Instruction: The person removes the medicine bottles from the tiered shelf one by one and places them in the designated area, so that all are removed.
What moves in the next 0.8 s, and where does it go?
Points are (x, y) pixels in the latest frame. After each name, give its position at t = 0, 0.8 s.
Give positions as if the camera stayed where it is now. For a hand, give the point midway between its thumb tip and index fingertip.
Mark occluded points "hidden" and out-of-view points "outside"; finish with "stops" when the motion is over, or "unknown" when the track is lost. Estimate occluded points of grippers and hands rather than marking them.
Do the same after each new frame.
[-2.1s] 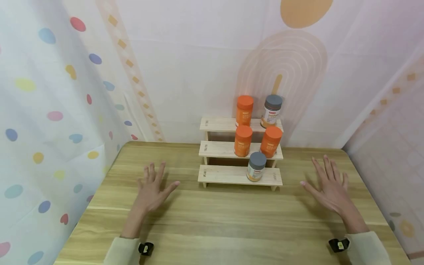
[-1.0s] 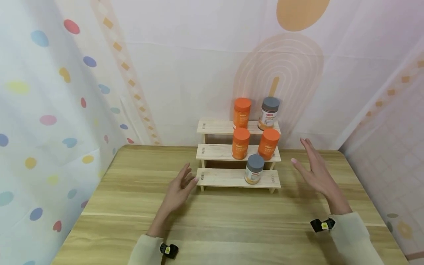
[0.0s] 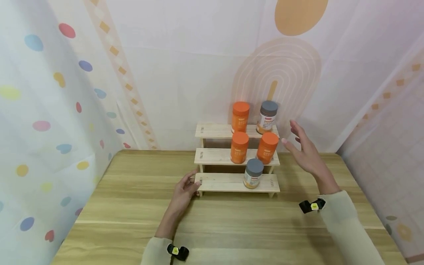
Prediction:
right hand: (276, 129) (268, 113)

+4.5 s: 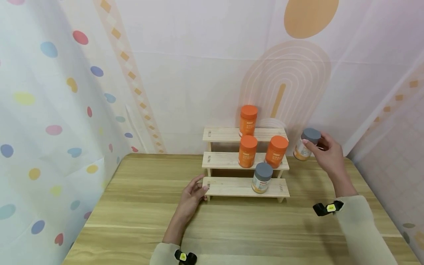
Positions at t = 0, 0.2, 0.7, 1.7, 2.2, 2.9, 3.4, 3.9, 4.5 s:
white medicine bottle with gray cap: (307, 144) (306, 148) (307, 156) (310, 170) (310, 172) (311, 172) (308, 175) stops
right hand: (296, 135) (297, 140) (297, 149) (299, 162) (300, 165) (305, 161) (308, 154) (300, 146) (284, 136)

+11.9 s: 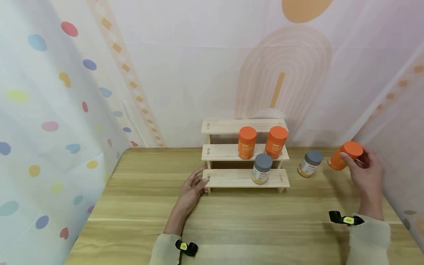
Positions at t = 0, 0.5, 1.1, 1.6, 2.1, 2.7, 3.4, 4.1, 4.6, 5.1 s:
orange medicine bottle: (344, 156) (338, 160) (330, 163) stops
right hand: (338, 149) (329, 151) (321, 154) (320, 154) (324, 149) (319, 144) (301, 142) (285, 140) (271, 136) (263, 135)

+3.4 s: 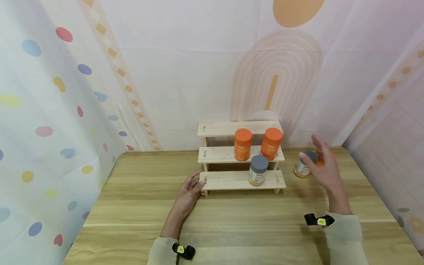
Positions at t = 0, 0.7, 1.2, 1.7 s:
right hand: (296, 143) (280, 141) (267, 137) (259, 136)

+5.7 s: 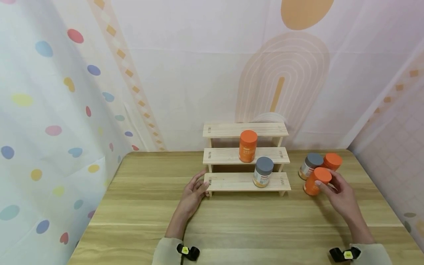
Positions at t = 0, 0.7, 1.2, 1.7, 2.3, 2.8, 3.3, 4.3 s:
right hand: (309, 173) (308, 171) (303, 163) (291, 159) (275, 155) (258, 150) (248, 144) (235, 139)

